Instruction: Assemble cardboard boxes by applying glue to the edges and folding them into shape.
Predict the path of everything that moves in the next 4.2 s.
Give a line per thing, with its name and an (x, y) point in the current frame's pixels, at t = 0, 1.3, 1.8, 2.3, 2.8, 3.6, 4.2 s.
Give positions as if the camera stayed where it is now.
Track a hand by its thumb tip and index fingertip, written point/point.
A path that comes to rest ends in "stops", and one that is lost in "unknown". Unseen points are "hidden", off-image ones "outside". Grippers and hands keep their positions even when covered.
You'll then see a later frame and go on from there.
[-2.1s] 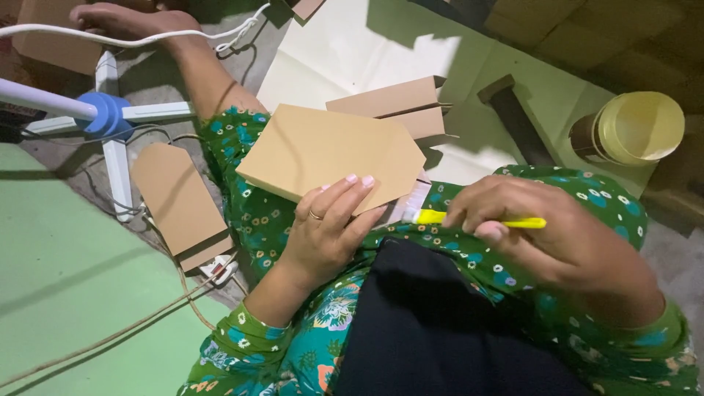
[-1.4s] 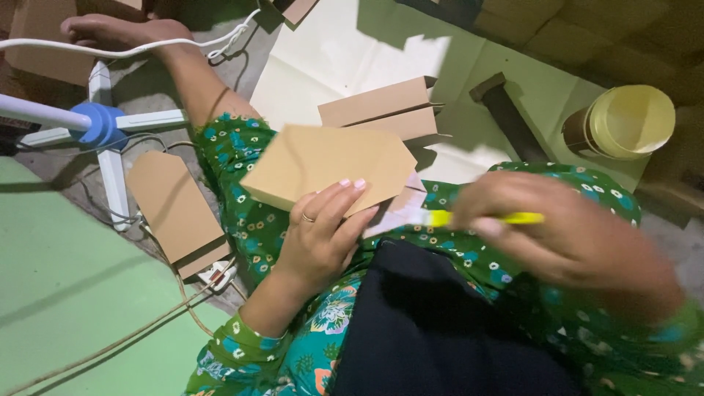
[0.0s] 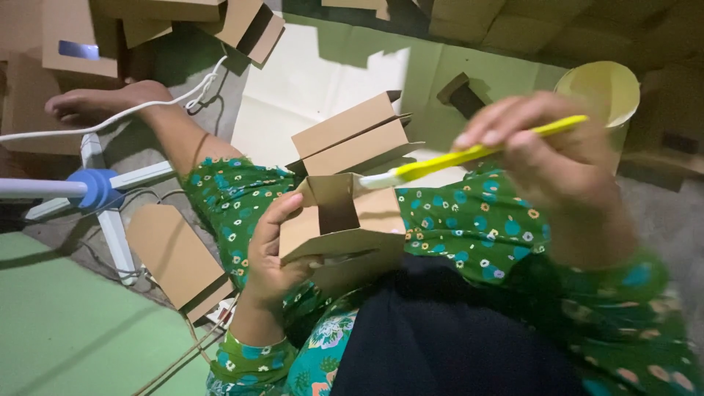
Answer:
yellow glue brush: (473, 153) (433, 208) (455, 175) (448, 186) (459, 168) (477, 190) (479, 185)
brown cardboard box: (343, 231) (372, 238) (372, 242) (364, 251) (358, 238) (299, 171) (290, 157)
left hand: (316, 263)/(298, 198) (364, 270)/(337, 171) (361, 267)/(344, 166) (355, 265)/(339, 164) (348, 264)/(326, 168) (347, 252)/(363, 261) (343, 220)/(358, 221)
right hand: (511, 140)/(486, 143) (448, 212)/(428, 214) (475, 178)/(457, 175) (475, 177)/(458, 180) (482, 163)/(466, 163) (524, 186)/(510, 188) (529, 174)/(516, 175)

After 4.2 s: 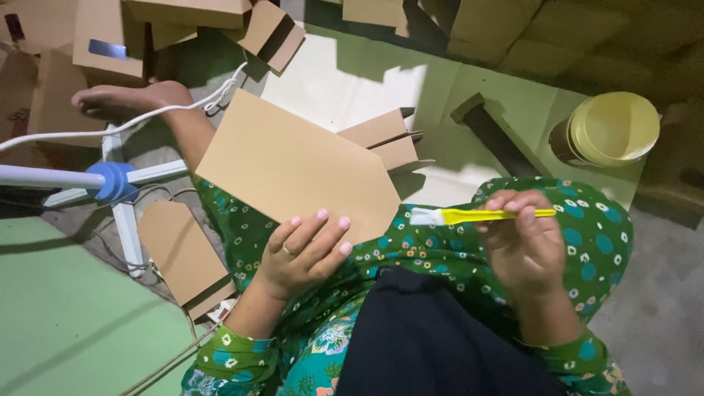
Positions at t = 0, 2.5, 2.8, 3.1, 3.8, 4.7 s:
yellow glue brush: (482, 216) (630, 122) (683, 139) (632, 189) (586, 305) (488, 326)
brown cardboard box: (297, 171) (374, 156) stops
brown cardboard box: hidden hidden (384, 167) (411, 206) (370, 232) (306, 212)
right hand: (533, 209)/(519, 209) (624, 137)/(623, 135) outside/(699, 139) (699, 193)/(671, 192) outside/(650, 318) (516, 365)/(503, 337)

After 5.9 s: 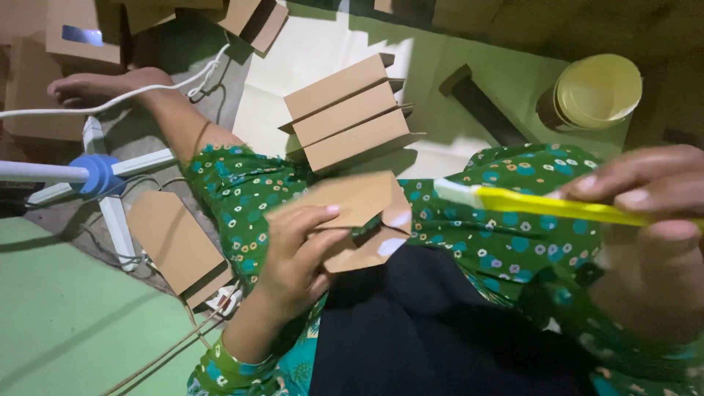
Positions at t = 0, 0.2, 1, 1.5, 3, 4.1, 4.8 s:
yellow glue brush: (572, 209) (550, 235) (478, 190) (464, 181) (438, 247) (460, 246) (463, 257)
brown cardboard box: (347, 218) (374, 236) (378, 234) (400, 225) (302, 177) (322, 189) (307, 190)
left hand: (346, 251)/(342, 231) (369, 270)/(361, 221) (359, 279)/(356, 210) (394, 267)/(374, 146) (349, 220)/(333, 222) (330, 210)/(302, 189) (310, 213)/(309, 202)
right hand: (669, 229)/(615, 209) (575, 245)/(545, 235) (487, 202)/(475, 196) (466, 188)/(462, 180) (453, 253)/(454, 261) (487, 272)/(471, 251) (491, 285)/(476, 261)

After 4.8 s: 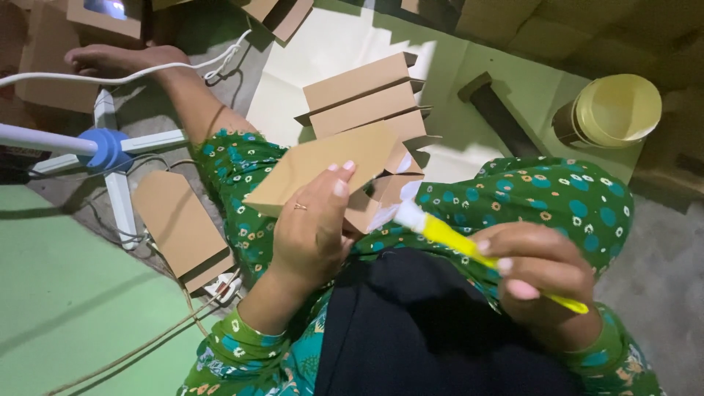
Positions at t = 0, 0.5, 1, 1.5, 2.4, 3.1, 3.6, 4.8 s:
yellow glue brush: (486, 259) (453, 230) (456, 225) (461, 241) (512, 223) (570, 172) (522, 150) (573, 191)
brown cardboard box: (336, 178) (339, 168) (337, 169) (336, 176) (376, 211) (379, 221) (379, 220) (391, 215)
left hand: (333, 203)/(341, 188) (379, 229)/(390, 224) (376, 222)/(379, 222) (343, 213)/(351, 205) (362, 258)/(301, 156) (349, 264)/(299, 156) (347, 258)/(297, 153) (371, 243)/(330, 144)
right hand: (514, 288)/(499, 264) (454, 232)/(441, 229) (442, 233)/(443, 228) (469, 261)/(463, 247) (522, 255)/(503, 227) (611, 205)/(578, 175) (574, 136)/(553, 137) (616, 230)/(603, 211)

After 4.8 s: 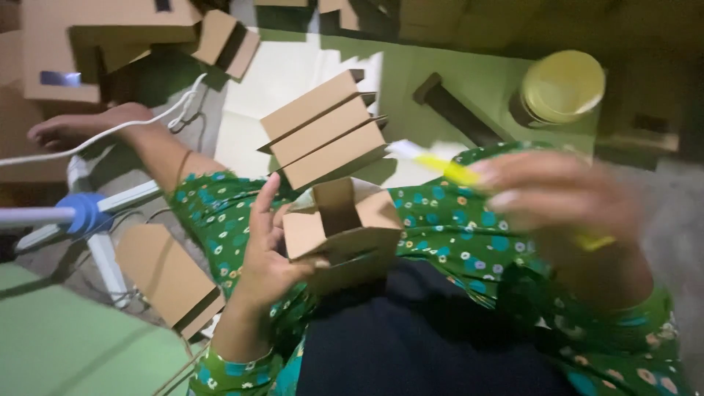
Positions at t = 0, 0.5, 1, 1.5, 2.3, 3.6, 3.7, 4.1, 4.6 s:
yellow glue brush: (489, 187) (638, 115) (646, 111) (602, 137) (419, 242) (634, 122) (640, 128) (603, 171) (482, 210)
brown cardboard box: (343, 234) (352, 225) (345, 218) (358, 236) (295, 229) (318, 208) (317, 206) (331, 196) (310, 213)
left hand: (326, 266)/(272, 177) (334, 226)/(306, 177) (329, 229)/(313, 196) (357, 277)/(319, 231) (324, 269)/(325, 277) (320, 246)/(323, 240) (320, 240)/(322, 236) (341, 237)/(343, 237) (320, 260)/(322, 261)
right hand: (533, 218)/(518, 201) (673, 114)/(665, 114) (688, 109)/(680, 117) unknown

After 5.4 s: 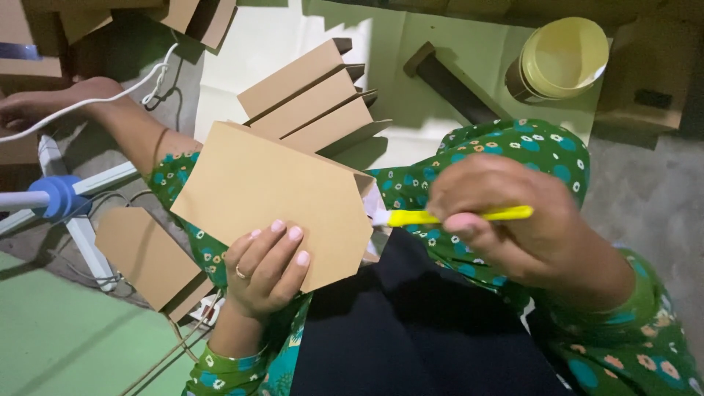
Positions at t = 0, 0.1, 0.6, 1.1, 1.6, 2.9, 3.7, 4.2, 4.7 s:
yellow glue brush: (449, 216) (423, 217) (410, 223) (409, 234) (379, 258) (642, 128) (471, 235) (425, 256) (483, 239)
brown cardboard box: (275, 206) (274, 205) (271, 205) (271, 203) (266, 200) (293, 184) (273, 199) (277, 199) (309, 212)
left hand: (299, 253)/(303, 256) (298, 254)/(302, 258) (295, 254)/(296, 258) (298, 240)/(295, 249) (301, 236)/(298, 246) (315, 233)/(315, 214) (311, 236)/(306, 241) (321, 231)/(315, 241) (330, 244)/(295, 214)
right hand: (448, 223)/(441, 219) (416, 235)/(410, 220) (393, 240)/(401, 228) (405, 249)/(406, 239) (369, 273)/(381, 262) (658, 131)/(681, 118) (502, 240)/(488, 240) (421, 278)/(421, 262) (495, 250)/(477, 244)

